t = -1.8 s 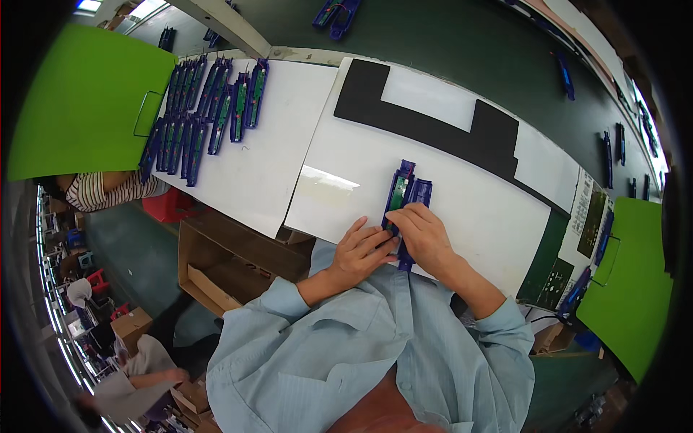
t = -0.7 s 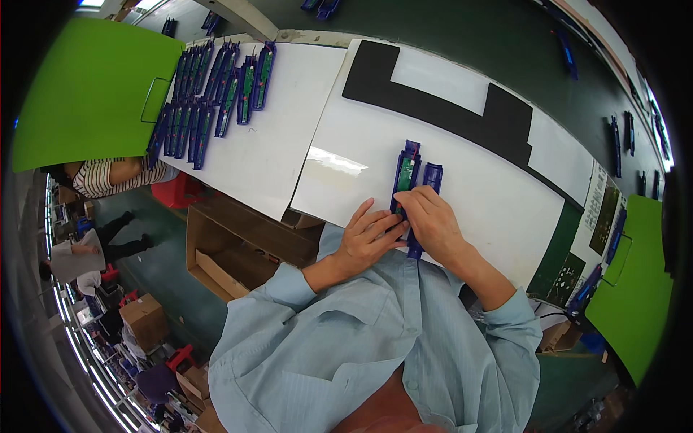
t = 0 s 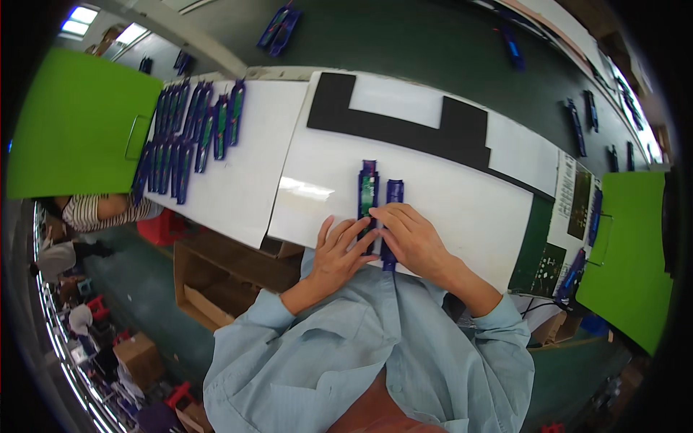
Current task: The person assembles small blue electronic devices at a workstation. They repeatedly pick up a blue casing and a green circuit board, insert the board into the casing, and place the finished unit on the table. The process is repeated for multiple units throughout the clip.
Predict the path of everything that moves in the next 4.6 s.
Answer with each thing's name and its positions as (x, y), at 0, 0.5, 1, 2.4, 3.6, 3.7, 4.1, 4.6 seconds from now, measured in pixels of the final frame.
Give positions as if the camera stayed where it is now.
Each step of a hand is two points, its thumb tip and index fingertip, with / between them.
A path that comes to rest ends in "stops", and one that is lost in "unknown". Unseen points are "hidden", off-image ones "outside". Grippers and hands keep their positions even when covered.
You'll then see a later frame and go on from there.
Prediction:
blue casing with green circuit board: (368, 201) (336, 218) (336, 218) (350, 203) (358, 201) (359, 201) (365, 200) (372, 199)
small black foam pad: hidden hidden hidden (408, 232) (389, 230) stops
left hand: (374, 258)/(375, 230) (452, 190)/(455, 169) (472, 155)/(471, 134) (372, 256)/(375, 241) (383, 268)/(388, 252) (381, 266)/(384, 249) stops
right hand: (387, 231)/(378, 211) (480, 152)/(483, 132) (481, 144)/(489, 128) (414, 225)/(422, 198) (395, 222)/(399, 192) (402, 219)/(407, 189) (396, 225)/(397, 213) (390, 227)/(393, 217)

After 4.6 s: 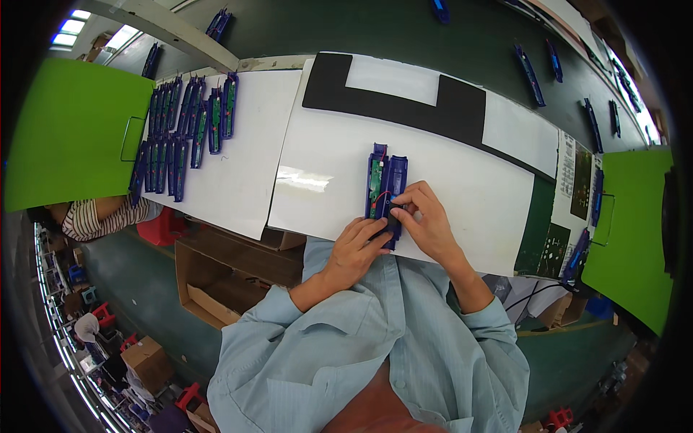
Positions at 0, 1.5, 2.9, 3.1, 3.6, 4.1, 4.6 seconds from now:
blue casing with green circuit board: (377, 185) (329, 5) stops
blue casing with battery: (395, 201) (364, 12) stops
blue casing with green circuit board: (530, 76) (530, 76) (424, 177) (399, 197) (408, 199) (399, 202) (399, 202)
blue casing with battery: (440, 10) outside (420, 98) (411, 93) (449, 183) (411, 218) (411, 218)
left hand: (386, 253)/(388, 234) (412, 128)/(413, 104) (401, 141)/(397, 123) (390, 173)/(387, 145) (419, 180)/(415, 152) (463, 147)/(475, 120) (464, 147)/(474, 121)
right hand: (395, 213)/(397, 203) (412, 13)/outside (415, 202)/(425, 182) (421, 125)/(436, 103) (439, 209)/(459, 183) (480, 101)/(487, 97) (479, 95)/(485, 91)

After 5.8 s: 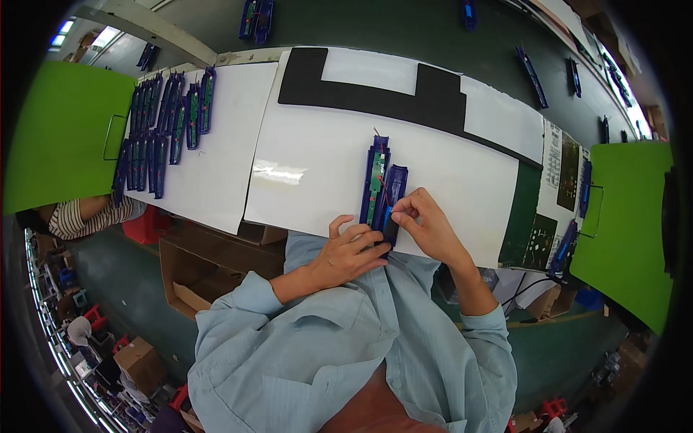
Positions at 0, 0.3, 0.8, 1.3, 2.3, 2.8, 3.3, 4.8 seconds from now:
left hand: (383, 265)/(386, 249) (383, 265)/(386, 250) (370, 194)/(376, 179) (380, 202)/(378, 195) (371, 229)/(367, 213) (376, 243)/(374, 222) (377, 244)/(374, 222) (365, 244)/(369, 224)
right hand: (395, 217)/(397, 212) (391, 215)/(397, 207) (387, 195)/(396, 194) (387, 198)/(387, 193) (378, 193)/(381, 192) (380, 194)/(381, 194) (382, 207)/(380, 201) (392, 230)/(410, 185)

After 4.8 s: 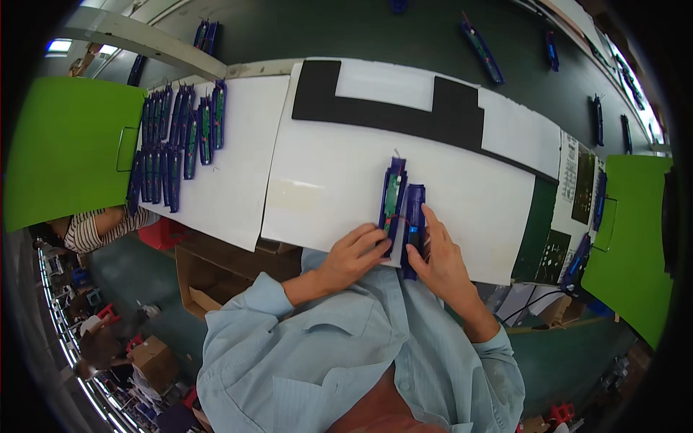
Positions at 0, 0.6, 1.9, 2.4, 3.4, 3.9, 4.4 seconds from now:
blue casing with green circuit board: (391, 204) outside (314, 1) stops
blue casing with battery: (414, 231) (374, 15) (338, 10) stops
blue casing with green circuit board: (482, 52) (482, 52) (379, 185) (383, 208) (380, 215) (384, 188) (384, 188)
blue casing with battery: (400, 5) (400, 5) (427, 162) (402, 203) stops
small black foam pad: hidden hidden hidden hidden (454, 164) (402, 217) (401, 218)
left hand: (383, 261)/(387, 243) (372, 44)/(368, 28) (386, 163)/(378, 136) (415, 163)/(427, 140) (424, 171)/(431, 153) (394, 253)/(400, 240) (394, 253)/(400, 241)
right hand: (410, 249)/(429, 205) (381, 15)/outside (417, 192)/(440, 158) (461, 142)/(466, 131) (461, 159)/(462, 155) (407, 207)/(408, 204) (405, 204)/(413, 194)

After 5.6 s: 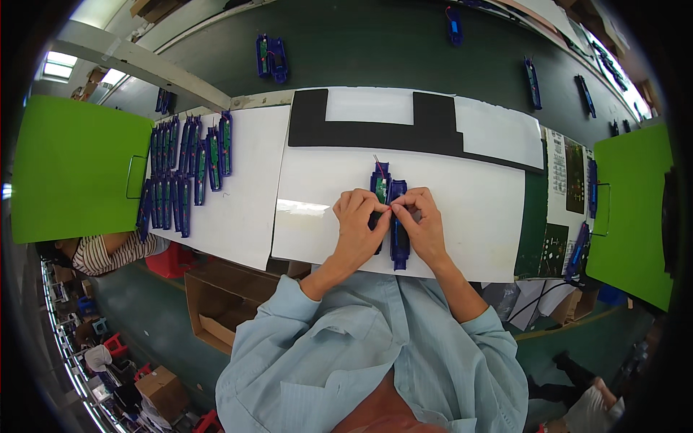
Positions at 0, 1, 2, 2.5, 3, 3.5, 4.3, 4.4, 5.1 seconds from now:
blue casing with green circuit board: (380, 206) (375, 211) (368, 207) (370, 204) (329, 45) (286, 57) stops
blue casing with battery: (398, 224) (394, 229) (389, 228) (391, 228) (357, 70) (354, 44) stops
blue casing with green circuit board: (532, 83) (532, 83) (532, 83) (532, 83) (532, 83) (532, 83) (410, 175) (391, 192) (385, 216)
blue casing with battery: (453, 26) (453, 26) (453, 26) (453, 26) (453, 26) (410, 4) (405, 134) (419, 176) (410, 212)
left hand: (388, 215)/(386, 208) (385, 263)/(384, 244) (385, 262)/(384, 245) (380, 259)/(380, 245) (348, 102)/(350, 89) (396, 146)/(399, 134) (383, 158)/(367, 132) (388, 183)/(378, 155) (455, 155)/(460, 127)
right hand: (394, 211)/(396, 205) (385, 222)/(388, 218) (386, 223)/(386, 220) (398, 251)/(405, 209) (362, 88)/(363, 74) (403, 30)/(415, 19) (395, 164)/(408, 146) (406, 200)/(425, 174) (466, 133)/(471, 117)

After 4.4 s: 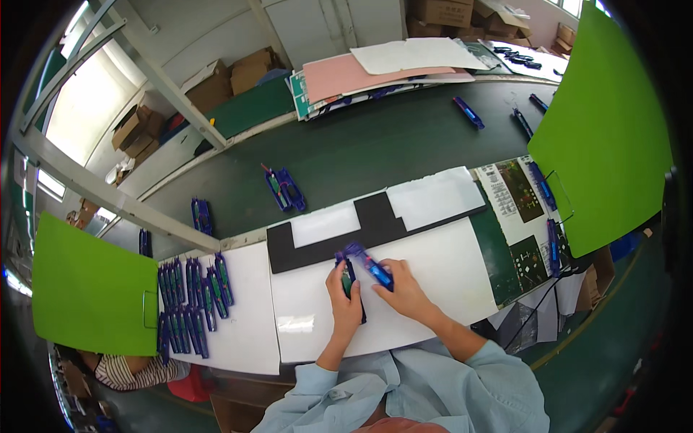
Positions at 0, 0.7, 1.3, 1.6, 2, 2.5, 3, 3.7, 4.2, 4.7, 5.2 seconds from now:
blue casing with green circuit board: (351, 288) (356, 307) (356, 307) (356, 307) (356, 291) (359, 295) (358, 297) stops
blue casing with battery: (371, 267) (382, 297) (382, 297) (382, 297) (382, 294) (386, 293) (386, 294) (386, 303) (385, 303) (378, 304) (379, 306)
small black foam pad: hidden hidden (399, 223) (400, 221) (392, 297) (388, 306) (384, 305) hidden hidden hidden hidden
left hand: (355, 281)/(340, 262) (402, 236)/(396, 212) (406, 236)/(388, 199) (404, 234)/(387, 198) (390, 322)/(391, 310) (391, 336)/(394, 324) (389, 337)/(395, 325) (358, 298)/(359, 291) (362, 304)/(358, 302) (360, 317)/(357, 310) (368, 327)/(361, 319)
right hand: (373, 289)/(382, 263) (405, 214)/(404, 199) (401, 222)/(400, 214) (398, 219)/(401, 214) (394, 288)/(395, 284) (387, 298)/(387, 293) (381, 295)/(376, 278) (370, 299)/(370, 295) (367, 299)/(367, 294) (363, 303)/(361, 299) (363, 306)/(364, 303)

